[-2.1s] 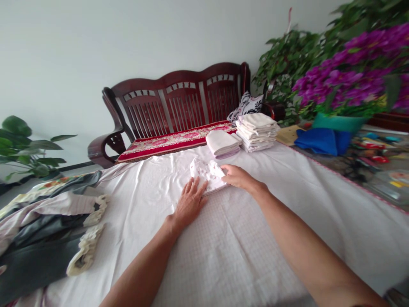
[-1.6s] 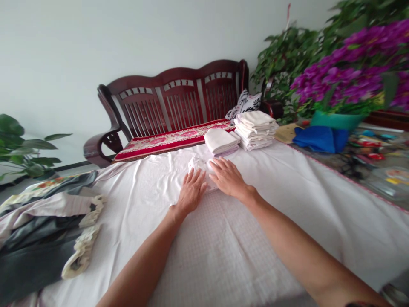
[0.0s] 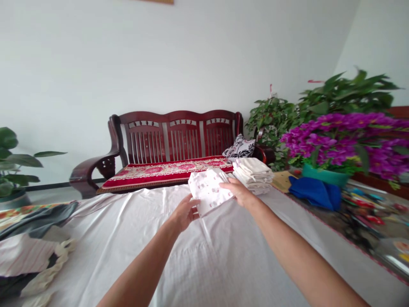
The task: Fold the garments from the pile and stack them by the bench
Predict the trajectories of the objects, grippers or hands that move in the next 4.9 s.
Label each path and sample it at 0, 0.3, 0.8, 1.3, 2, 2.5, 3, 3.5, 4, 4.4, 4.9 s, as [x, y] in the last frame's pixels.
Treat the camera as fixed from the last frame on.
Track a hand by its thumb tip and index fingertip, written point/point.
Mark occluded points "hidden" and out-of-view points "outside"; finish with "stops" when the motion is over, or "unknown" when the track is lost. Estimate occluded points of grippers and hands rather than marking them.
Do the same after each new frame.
white garment with small purple print: [210, 189] [214, 174] [217, 176] [216, 175] [219, 179] stops
pink striped pants: [26, 254] [26, 254] [26, 254] [26, 254] [26, 254] [26, 254] hidden hidden [81, 283] [96, 268] [94, 272]
left hand: [202, 200]/[201, 193] [208, 183]/[202, 175] [212, 185]/[206, 175] [217, 184]/[215, 177] [179, 236]/[185, 223] [113, 266]/[125, 251] outside outside [152, 267]/[160, 246] [151, 268]/[156, 247] [140, 264]/[154, 247]
right hand: [220, 184]/[218, 182] [225, 174]/[222, 169] [229, 174]/[229, 166] [218, 176]/[218, 169] [207, 205]/[203, 197] [195, 239]/[192, 230] [198, 237]/[194, 230] [197, 236]/[194, 229] [196, 235]/[193, 226] [196, 235]/[192, 225] [196, 236]/[190, 227]

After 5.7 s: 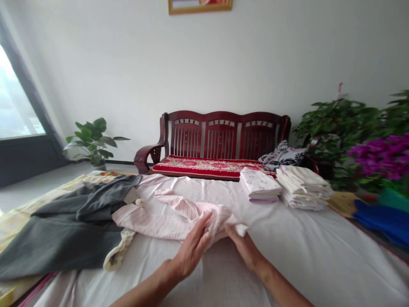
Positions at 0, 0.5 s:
pink striped pants: [189, 220] [213, 233]
left hand: [208, 230]/[211, 214] [178, 206]/[183, 205]
right hand: [226, 224]/[218, 217] [258, 212]/[252, 211]

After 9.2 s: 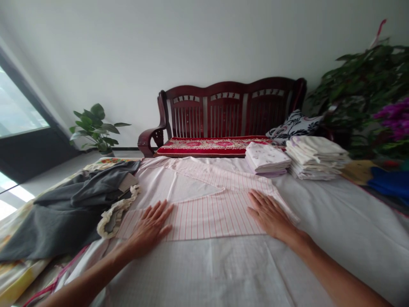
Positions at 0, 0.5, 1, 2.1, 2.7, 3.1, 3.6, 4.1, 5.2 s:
pink striped pants: [220, 205] [223, 204] [225, 207] [229, 199] [220, 198] [221, 197] stops
left hand: [170, 225]/[173, 207] [160, 194]/[162, 190] [214, 184]/[220, 183] [238, 200]/[240, 193] [222, 177]/[223, 170] [188, 165]/[187, 160] [179, 160]/[178, 157] [189, 163]/[188, 159] [172, 164]/[173, 160]
right hand: [250, 209]/[247, 193] [270, 187]/[264, 187] [269, 181]/[272, 189] [249, 185]/[249, 179] [248, 190]/[247, 181] [249, 190]/[247, 181] [248, 189]/[248, 179] [249, 187]/[248, 179] [266, 180]/[263, 175]

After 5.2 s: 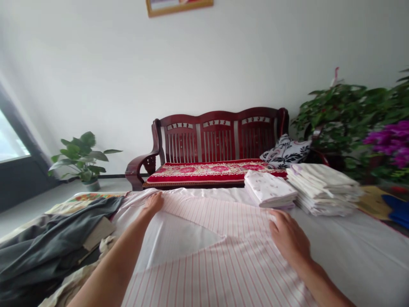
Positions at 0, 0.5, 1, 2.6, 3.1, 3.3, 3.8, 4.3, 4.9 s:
pink striped pants: [225, 247] [224, 250] [213, 257] [219, 284] [231, 247] [232, 245] [227, 244] [226, 247] [224, 246]
left hand: [161, 198]/[163, 193] [161, 197]/[161, 195] [126, 218]/[126, 215] [111, 277]/[108, 277] [140, 225]/[138, 228] [140, 237]/[134, 244] [137, 239]/[136, 240] [156, 263]/[157, 259] [152, 256]/[150, 260]
right hand: [274, 220]/[269, 212] [279, 218]/[279, 215] unknown

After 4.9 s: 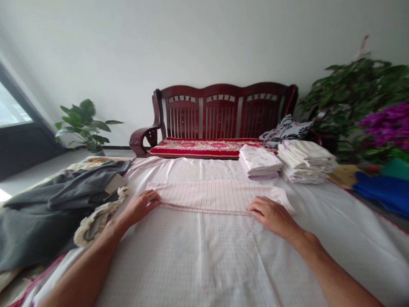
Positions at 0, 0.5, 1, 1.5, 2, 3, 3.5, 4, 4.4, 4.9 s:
left hand: [159, 200]/[158, 203] [156, 202]/[156, 204] [160, 200]/[158, 203] [178, 202]/[181, 193] [179, 207]/[183, 194] [226, 179]/[226, 180] [237, 182]/[230, 187] unknown
right hand: [253, 210]/[252, 215] [257, 208]/[257, 213] [257, 208]/[257, 213] [293, 215]/[280, 210] [292, 213]/[285, 214] [275, 196]/[272, 187] [280, 198]/[272, 189] [285, 202]/[273, 195] [284, 202]/[273, 195] [279, 197]/[275, 183]

